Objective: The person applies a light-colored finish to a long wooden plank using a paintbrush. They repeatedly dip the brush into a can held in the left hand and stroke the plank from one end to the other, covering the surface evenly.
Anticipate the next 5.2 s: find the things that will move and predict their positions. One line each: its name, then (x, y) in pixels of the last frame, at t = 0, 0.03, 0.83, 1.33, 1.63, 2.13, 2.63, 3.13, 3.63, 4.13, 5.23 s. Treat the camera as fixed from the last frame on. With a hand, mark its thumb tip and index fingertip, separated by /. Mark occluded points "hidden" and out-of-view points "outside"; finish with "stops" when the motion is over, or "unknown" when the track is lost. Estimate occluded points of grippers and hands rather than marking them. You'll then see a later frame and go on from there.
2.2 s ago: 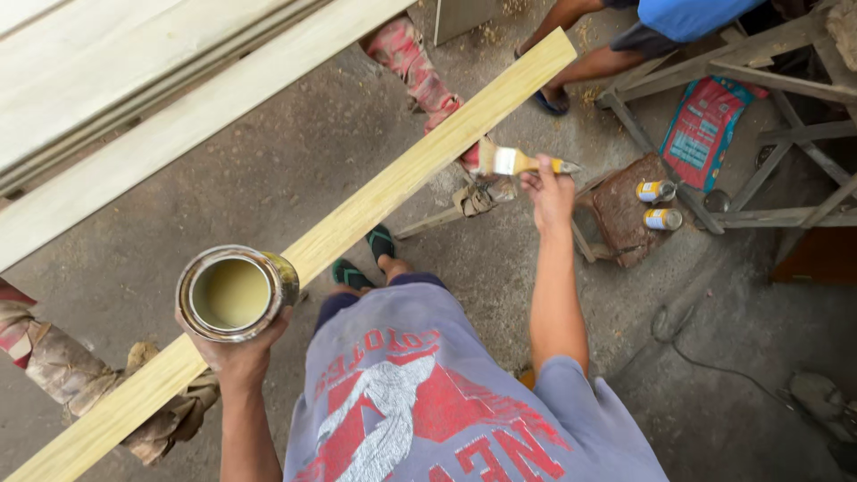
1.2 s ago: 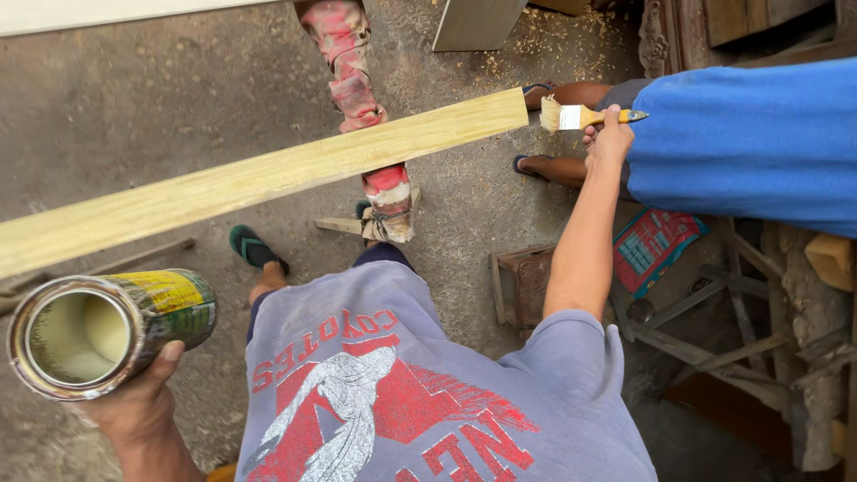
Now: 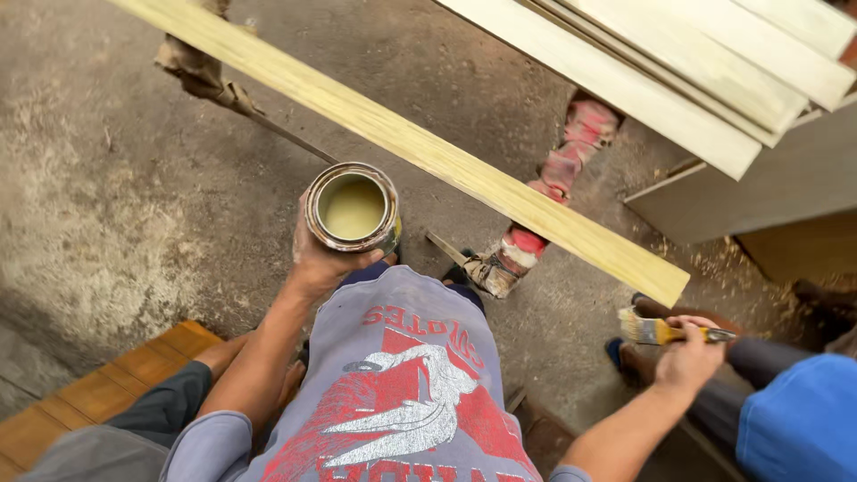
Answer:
open can of wood finish: (354, 210) (341, 208) (159, 202) (252, 99) (293, 67) (298, 53) (294, 50) outside outside outside outside
yellow-handled paintbrush: (672, 331) (654, 321) (398, 167) (313, 42) (245, 11) outside outside (332, 12) (423, 163) (442, 238) (577, 383)
long narrow wooden plank: (321, 96) (321, 96) (321, 96) (321, 96) (321, 96) (321, 96) (321, 96) (321, 96) (321, 96) (321, 96) (306, 162)
left hand: (377, 258)/(335, 190) (368, 257)/(325, 188) (164, 231)/(100, 171) (261, 141)/(186, 45) (293, 110)/outside (291, 85)/outside (284, 83)/outside (281, 40)/outside outside outside (335, 192)/(350, 177)
right hand: (686, 313)/(693, 309) (667, 303)/(678, 299) (371, 161)/(380, 143) (314, 52)/(331, 35) (245, 0)/outside outside outside outside/(355, 11) (434, 182)/(439, 177) (449, 257)/(454, 254) (572, 406)/(573, 401)

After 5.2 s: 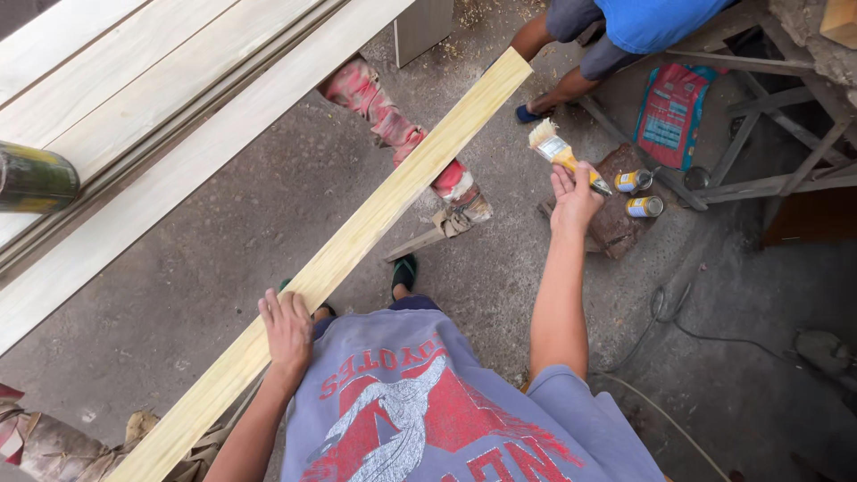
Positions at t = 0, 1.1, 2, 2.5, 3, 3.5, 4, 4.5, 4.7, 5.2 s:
yellow-handled paintbrush: (565, 157) (498, 133) (478, 144) (481, 129) (367, 221) (312, 247) (384, 176) (473, 100) (398, 159) (369, 180)
long narrow wooden plank: (274, 328) (306, 273) (284, 296) (206, 360) (103, 430) outside (143, 374) (186, 340) (189, 342) (120, 407)
left hand: (303, 315)/(294, 296) (268, 320)/(267, 294) (268, 315)/(269, 289) (257, 308)/(264, 287) (204, 348)/(197, 337) (199, 352)/(195, 344) (201, 344)/(198, 339) (194, 345)/(195, 340) (198, 342)/(198, 340) (207, 346)/(199, 339)
right hand: (583, 170)/(580, 167) (504, 136)/(506, 131) (485, 147)/(489, 143) (485, 130)/(489, 127) (375, 227)/(375, 214) (322, 255)/(303, 244) (393, 187)/(393, 173) (472, 106)/(477, 97) (401, 171)/(405, 161) (378, 188)/(382, 180)

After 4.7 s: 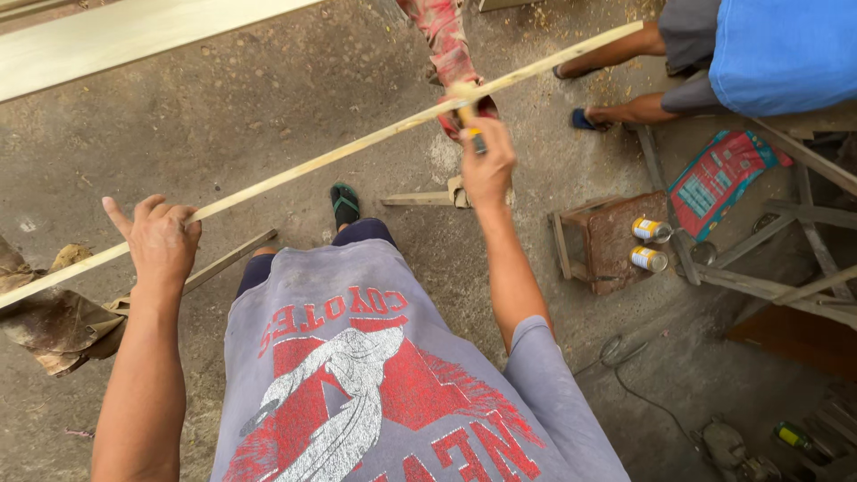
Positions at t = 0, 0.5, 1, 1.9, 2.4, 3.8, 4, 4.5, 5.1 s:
yellow-handled paintbrush: (469, 118) (435, 126) (204, 240) (351, 153) (354, 145) outside outside outside (290, 90)
long narrow wooden plank: (194, 217) (158, 239) (156, 244) (142, 230) (142, 228) (134, 275) (138, 275) (137, 268) (183, 250)
left hand: (192, 222)/(192, 220) (200, 229)/(196, 219) (102, 272)/(97, 266) (91, 264)/(93, 255) (93, 258)/(95, 252) (90, 294)/(99, 282) (92, 296)/(101, 281) (87, 292)/(97, 279) (82, 299)/(74, 283)
right hand: (467, 131)/(474, 123) (440, 138)/(448, 131) (220, 254)/(212, 239) (346, 162)/(359, 153) (346, 148)/(365, 141) outside outside outside (314, 74)/(312, 72)

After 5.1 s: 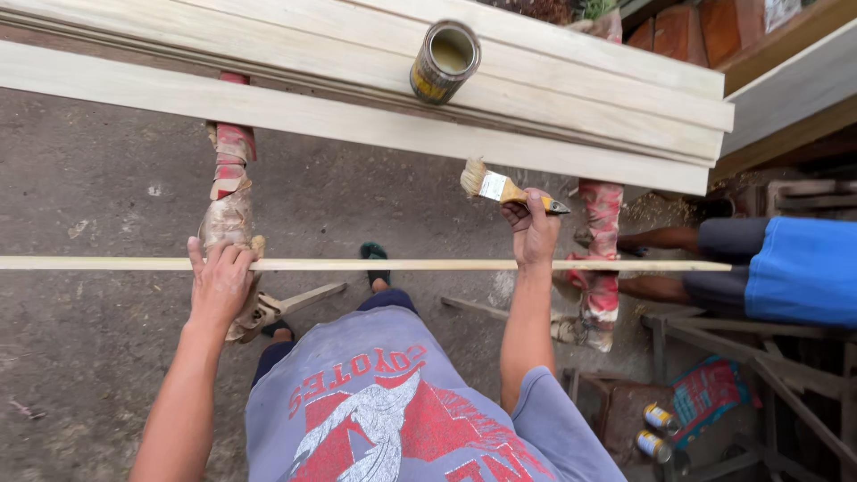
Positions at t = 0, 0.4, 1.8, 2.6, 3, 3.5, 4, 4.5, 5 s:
yellow-handled paintbrush: (510, 191) (541, 257) (482, 299) (532, 276) (441, 288) (460, 291) (337, 300) (110, 292) outside
long narrow wooden plank: (341, 264) (406, 239) (462, 254) (472, 247) (464, 240) (479, 241) (427, 240) (334, 239) (277, 246)
left hand: (249, 273)/(253, 258) (236, 259)/(236, 255) (267, 265)/(275, 250) (268, 274)/(268, 264) (265, 266)/(266, 256) (275, 286)/(277, 262) (56, 296)/(64, 278) (26, 279)/(29, 264) (18, 266)/(15, 254)
right hand: (538, 191)/(531, 187) (553, 272)/(553, 269) (488, 307)/(492, 304) (537, 279)/(538, 278) (450, 290)/(453, 285) (468, 298)/(473, 294) (339, 307)/(351, 300) (118, 305)/(121, 290) outside

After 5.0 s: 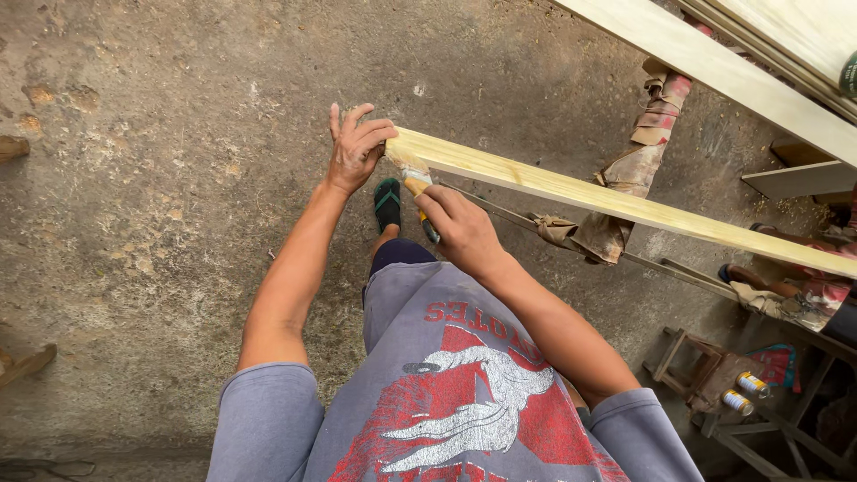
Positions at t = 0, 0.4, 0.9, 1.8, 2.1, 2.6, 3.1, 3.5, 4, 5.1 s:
yellow-handled paintbrush: (419, 191) (440, 190) (555, 208) (457, 193) (587, 212) (613, 222) (649, 240) (612, 232) (663, 241) (701, 259)
long narrow wooden plank: (669, 218) (678, 206) (709, 205) (731, 227) (739, 229) (780, 240) (760, 243) (763, 244) (755, 240) (717, 236)
left hand: (383, 142)/(395, 133) (380, 143)/(393, 130) (377, 140)/(393, 130) (383, 134)/(397, 127) (389, 134)/(397, 127) (448, 174)/(454, 126) (465, 168)/(470, 162) (475, 170)/(480, 164) (472, 169)/(475, 166) (461, 166)/(462, 164)
right hand: (425, 218)/(420, 195) (442, 217)/(434, 193) (554, 234)/(558, 213) (460, 213)/(462, 193) (579, 227)/(592, 216) (603, 239)/(618, 229) (649, 245)/(652, 248) (610, 236)/(614, 239) (666, 245)/(668, 249) (702, 263)/(702, 264)

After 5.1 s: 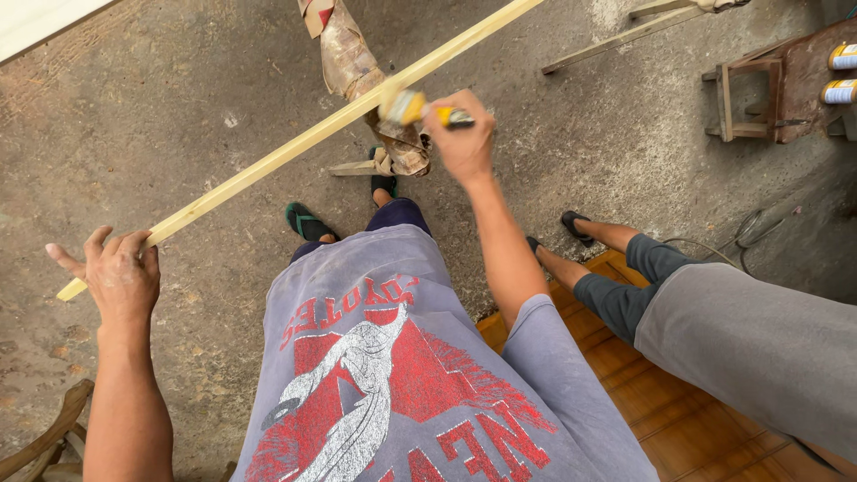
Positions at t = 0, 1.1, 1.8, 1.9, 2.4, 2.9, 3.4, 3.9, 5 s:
open can of wood finish: hidden hidden hidden hidden hidden hidden hidden outside (418, 19)
yellow-handled paintbrush: (426, 110) (495, 215) (529, 210) (555, 210) (598, 138) (603, 104) (680, 21) outside outside
long narrow wooden plank: (435, 59) outside outside stops
left hand: (145, 253)/(146, 249) (124, 150)/(118, 127) (324, 104)/(313, 64) (328, 96)/(323, 81) outside/(371, 1) outside outside outside (449, 64)/outside
right hand: (430, 115)/(438, 113) (499, 217)/(508, 219) (524, 220)/(536, 217) (550, 216)/(561, 213) (595, 156)/(615, 140) (604, 114)/(616, 107) (680, 36)/(692, 33) outside outside

